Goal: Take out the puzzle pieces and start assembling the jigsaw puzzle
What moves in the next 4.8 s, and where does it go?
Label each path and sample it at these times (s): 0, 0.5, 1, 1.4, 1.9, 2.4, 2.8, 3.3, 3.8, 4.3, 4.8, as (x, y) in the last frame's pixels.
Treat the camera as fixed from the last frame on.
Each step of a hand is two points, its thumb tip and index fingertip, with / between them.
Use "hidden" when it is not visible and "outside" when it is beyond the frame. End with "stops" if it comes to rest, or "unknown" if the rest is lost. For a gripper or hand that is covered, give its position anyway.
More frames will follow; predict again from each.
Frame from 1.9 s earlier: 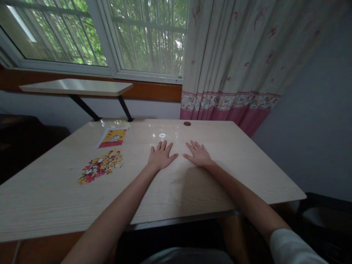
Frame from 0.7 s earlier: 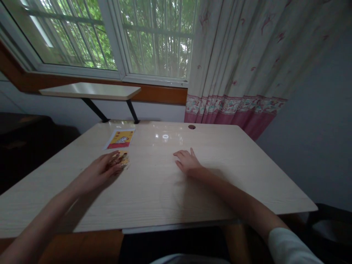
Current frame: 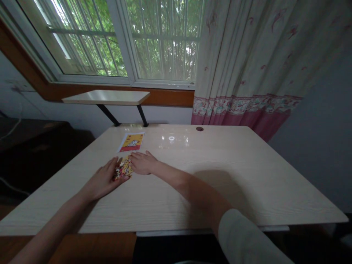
pile of colorful puzzle pieces: (124, 169) (137, 168) (167, 169) (196, 168) (205, 165) (206, 166) (200, 167) stops
yellow and red picture card: (131, 142) (131, 142) (131, 142) (131, 142) (131, 142) (131, 142) (131, 142) (145, 141) (156, 141) (158, 141) (160, 142)
left hand: (126, 176)/(119, 159) (142, 173)/(137, 157) (169, 174)/(164, 158) (196, 173)/(191, 156) (200, 172)/(200, 160) (198, 171)/(200, 162) (173, 150)/(169, 147) (164, 149)/(156, 150) (175, 153)/(168, 151) (176, 153)/(170, 151) (184, 156)/(185, 153)
right hand: (130, 165)/(128, 158) (139, 166)/(137, 159) (166, 168)/(163, 159) (194, 167)/(190, 159) (203, 168)/(198, 162) (204, 164)/(201, 164) (204, 163)/(201, 162) (204, 163)/(200, 162) (204, 163)/(200, 162) (203, 163)/(199, 162) (204, 160)/(200, 156)

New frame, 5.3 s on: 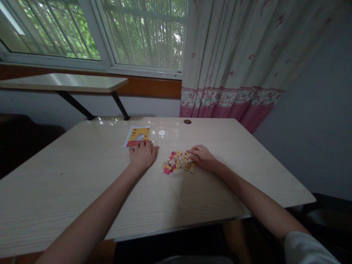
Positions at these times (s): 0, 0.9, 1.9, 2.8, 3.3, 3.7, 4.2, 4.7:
left hand: (157, 147)/(150, 145) (178, 165)/(180, 158) (180, 160)/(181, 159) (183, 154)/(181, 155) (180, 154)/(181, 150) (180, 154)/(181, 152) (182, 154)/(182, 152) (181, 155)/(180, 149)

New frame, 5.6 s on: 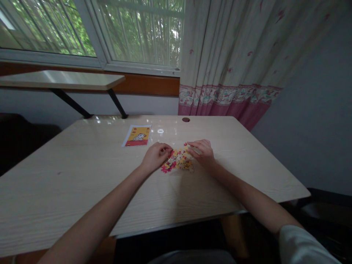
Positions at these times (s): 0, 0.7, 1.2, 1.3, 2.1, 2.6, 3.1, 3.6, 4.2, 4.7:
yellow puzzle piece with red spot: (186, 145) (174, 128) (166, 130) stops
yellow puzzle piece: hidden hidden hidden hidden hidden hidden (195, 153) (181, 155) stops
left hand: (169, 151)/(171, 151) (172, 155)/(173, 157) (172, 156)/(174, 158) (172, 156)/(174, 158) (172, 156)/(174, 157) (172, 156)/(174, 157) (173, 156)/(174, 158) (182, 157)/(180, 158) (181, 155)/(179, 157) (180, 154)/(179, 155)
right hand: (187, 149)/(186, 144) (174, 130)/(173, 128) (168, 132)/(167, 130) (168, 133)/(165, 132) (169, 130)/(167, 129) (189, 147)/(187, 148) (195, 155)/(196, 154) (183, 157)/(182, 157) (183, 156)/(178, 155) (182, 158)/(177, 150)

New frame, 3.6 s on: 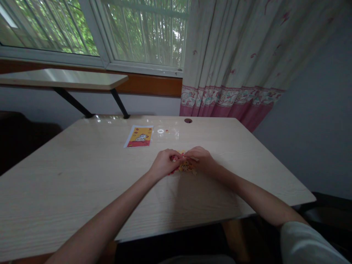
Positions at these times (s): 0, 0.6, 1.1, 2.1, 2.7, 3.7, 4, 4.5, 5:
yellow puzzle piece: (184, 156) (183, 154) (184, 155) (191, 144) (190, 146) (178, 132) (172, 130) stops
left hand: (185, 159)/(182, 160) (184, 157)/(182, 159) (182, 156)/(181, 157) (177, 159)/(177, 158) (178, 163)/(174, 161) (177, 162)/(173, 162) stops
right hand: (186, 159)/(184, 158) (186, 158)/(181, 156) (184, 159)/(180, 152) (192, 148)/(191, 144) (191, 148)/(190, 145) (180, 134)/(179, 131) (173, 131)/(173, 130) (172, 132)/(171, 132) (172, 132)/(170, 134)

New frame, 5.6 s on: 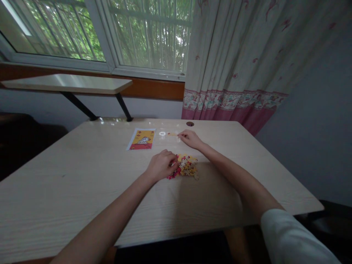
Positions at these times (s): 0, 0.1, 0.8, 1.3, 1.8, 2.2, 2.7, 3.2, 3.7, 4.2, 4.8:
yellow puzzle piece: hidden hidden (194, 159) (185, 159) (185, 158) (192, 151) (196, 148) (192, 144) (180, 133) stops
left hand: (177, 162)/(174, 163) (178, 162)/(174, 164) (181, 163)/(179, 164) (184, 163)/(183, 161) (183, 161)/(183, 158) (180, 161)/(180, 157) (176, 158)/(177, 158) (176, 159)/(177, 159) stops
right hand: (180, 136)/(177, 136) (184, 141)/(182, 142) (195, 161)/(195, 162) (188, 162)/(187, 161) (189, 159)/(189, 158) (196, 151)/(196, 152) (200, 147)/(199, 148) (195, 145)/(194, 145) (182, 134)/(182, 134) (182, 134)/(182, 134) (196, 157)/(194, 155)

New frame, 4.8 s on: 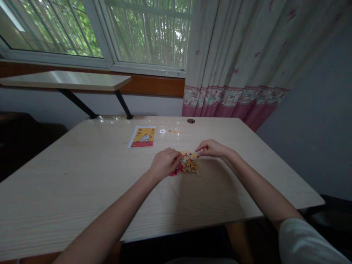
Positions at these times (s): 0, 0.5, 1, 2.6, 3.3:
yellow and red puzzle piece: (195, 155) (199, 155) (186, 151) (187, 148) (194, 140)
left hand: (179, 157)/(180, 159) (179, 158)/(180, 159) (181, 159)/(183, 160) (181, 155)/(181, 155) (172, 154)/(174, 154)
right hand: (197, 154)/(195, 152) (201, 157)/(199, 155) (187, 154)/(186, 150) (189, 150)/(188, 147) (196, 143)/(195, 140)

